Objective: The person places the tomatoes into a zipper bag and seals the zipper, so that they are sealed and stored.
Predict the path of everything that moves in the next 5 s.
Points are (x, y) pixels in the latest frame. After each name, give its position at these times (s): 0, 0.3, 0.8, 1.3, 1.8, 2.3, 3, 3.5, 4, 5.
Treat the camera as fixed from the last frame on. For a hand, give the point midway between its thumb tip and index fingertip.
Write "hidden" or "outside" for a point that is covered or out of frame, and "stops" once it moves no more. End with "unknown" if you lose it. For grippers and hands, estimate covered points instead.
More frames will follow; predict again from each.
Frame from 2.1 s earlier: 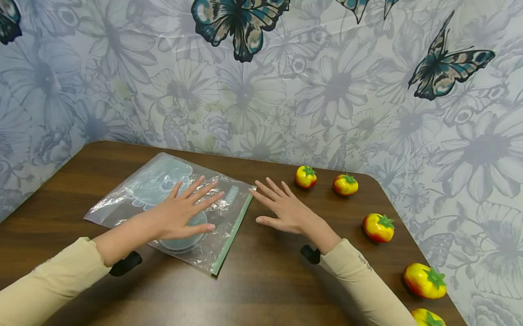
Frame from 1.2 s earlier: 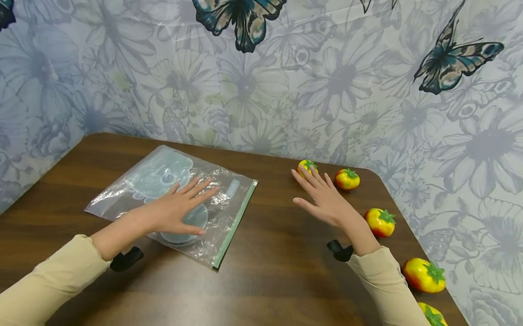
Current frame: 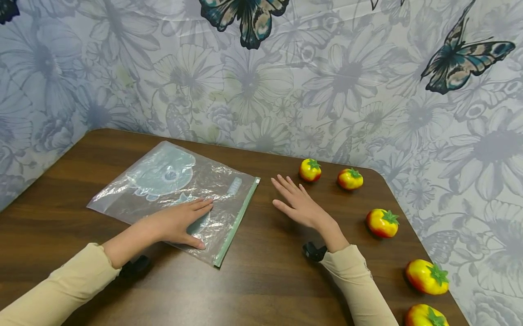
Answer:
right hand: (273, 191) (264, 193) (251, 199) (247, 202) (245, 203) (246, 201) (245, 198) (240, 194) stops

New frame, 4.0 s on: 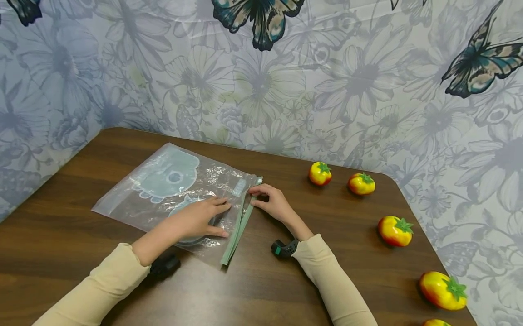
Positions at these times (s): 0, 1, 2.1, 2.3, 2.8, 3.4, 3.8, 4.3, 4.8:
clear plastic zipper bag: (180, 196) (185, 193) (189, 186) stops
right hand: (248, 198) (246, 198) (245, 207) (246, 208) (251, 193) (253, 192) (260, 193) (309, 205) (453, 254)

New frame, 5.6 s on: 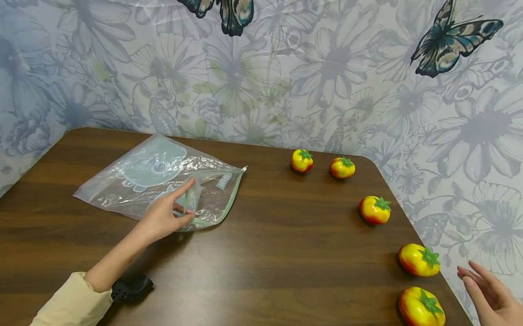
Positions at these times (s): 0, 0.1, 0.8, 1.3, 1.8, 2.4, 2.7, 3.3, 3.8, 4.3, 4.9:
yellow-red tomato: (422, 308) (422, 308) (422, 308) (418, 310) (415, 311) (402, 305) (384, 296) (354, 273) (334, 258) (313, 242) (288, 221)
right hand: (473, 269) (471, 273) (447, 289) (431, 293) (424, 301) (406, 291) (393, 283) (366, 262) (346, 247) (326, 230) (295, 210)

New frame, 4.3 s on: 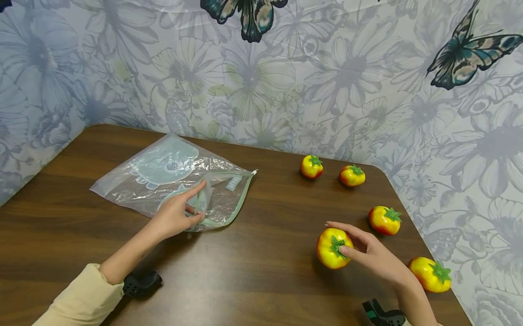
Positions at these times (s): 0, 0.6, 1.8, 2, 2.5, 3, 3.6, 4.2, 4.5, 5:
yellow-red tomato: (334, 248) (307, 226) (233, 196) (230, 194) (226, 195) (226, 193) (224, 191) (214, 187) (208, 187) (201, 188)
right hand: (336, 237) (306, 215) (233, 186) (231, 184) (227, 185) (230, 186) (232, 193) (222, 190) (218, 192) (213, 197)

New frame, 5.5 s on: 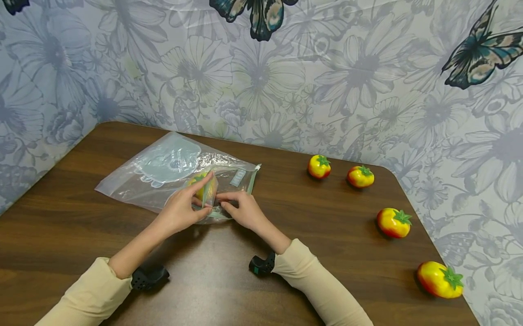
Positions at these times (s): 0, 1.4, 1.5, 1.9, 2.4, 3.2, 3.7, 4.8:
yellow-red tomato: (394, 223) (394, 223) (394, 223) (394, 223) (396, 221) (388, 216) (376, 213) (323, 194)
right hand: (217, 201) (322, 194) (334, 193) (386, 191) (404, 204) (388, 212) (376, 207) (319, 188)

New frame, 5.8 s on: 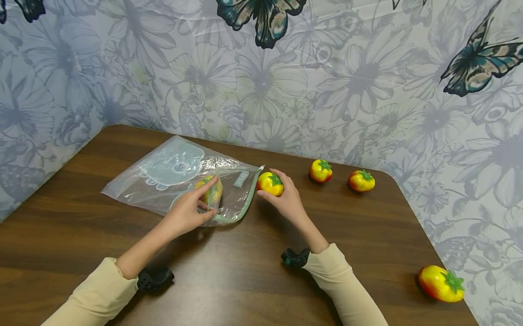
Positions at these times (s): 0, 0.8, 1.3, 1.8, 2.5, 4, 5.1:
yellow-red tomato: (270, 186) (240, 190) (237, 193) (235, 193) (239, 194) (219, 197) (211, 198)
right hand: (263, 181) (233, 186) (230, 190) (230, 190) (249, 192) (227, 198) (223, 200)

